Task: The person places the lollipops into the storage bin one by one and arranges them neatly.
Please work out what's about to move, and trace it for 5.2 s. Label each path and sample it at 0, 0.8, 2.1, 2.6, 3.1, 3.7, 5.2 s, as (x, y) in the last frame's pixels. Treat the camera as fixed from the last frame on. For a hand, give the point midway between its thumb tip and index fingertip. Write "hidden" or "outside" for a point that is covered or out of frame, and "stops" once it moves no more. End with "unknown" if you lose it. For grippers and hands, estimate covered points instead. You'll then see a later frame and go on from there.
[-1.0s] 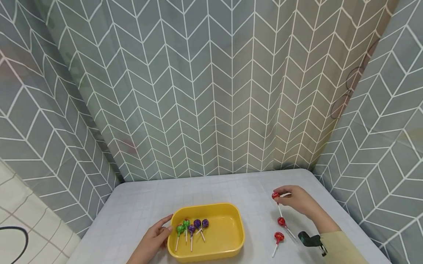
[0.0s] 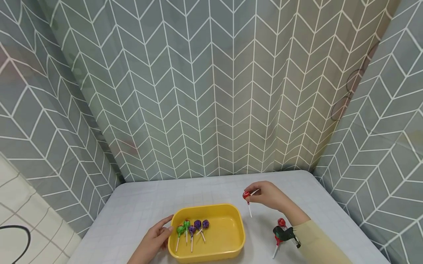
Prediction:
red lollipop: (247, 199) (230, 209) (217, 223) (214, 224) (214, 228) stops
right hand: (245, 199) (226, 209) (213, 224) (211, 226) (211, 229) stops

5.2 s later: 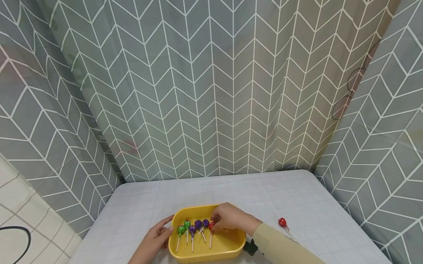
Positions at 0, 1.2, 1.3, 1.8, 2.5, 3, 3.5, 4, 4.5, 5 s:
right hand: (210, 230) (220, 210) (223, 208) (233, 207) (253, 203) (268, 206) (277, 214) (279, 222) (280, 225) (280, 225)

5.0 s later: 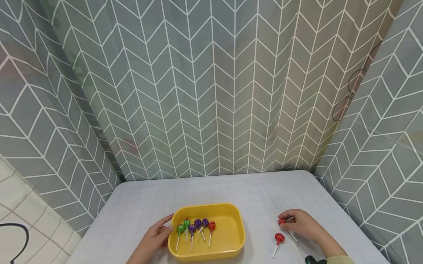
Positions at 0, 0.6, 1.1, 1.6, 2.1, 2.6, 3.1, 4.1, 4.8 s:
red lollipop: (284, 224) (279, 216) (266, 211) (254, 208) (243, 206) (232, 207) (224, 213) (218, 220) (218, 222)
right hand: (280, 225) (274, 214) (263, 210) (250, 207) (240, 206) (228, 207) (221, 213) (215, 220) (215, 223)

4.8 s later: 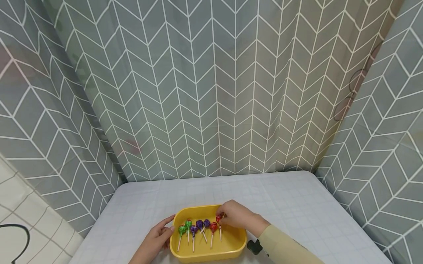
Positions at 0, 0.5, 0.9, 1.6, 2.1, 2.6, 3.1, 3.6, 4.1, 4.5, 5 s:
right hand: (216, 223) (217, 224) (217, 225) (217, 226) (218, 224) (219, 220) (223, 210) (234, 205) (251, 208) (263, 216) (272, 225)

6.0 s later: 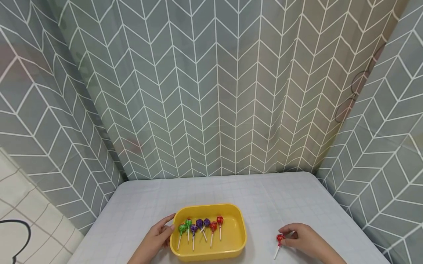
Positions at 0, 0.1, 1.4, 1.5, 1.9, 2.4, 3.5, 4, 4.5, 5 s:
red lollipop: (280, 241) (280, 241) (273, 227) (271, 224) (261, 214) (247, 209) (226, 220) (224, 224) (225, 228) (225, 228)
right hand: (280, 242) (279, 242) (271, 226) (269, 224) (258, 212) (244, 207) (224, 219) (222, 225) (222, 228) (222, 230)

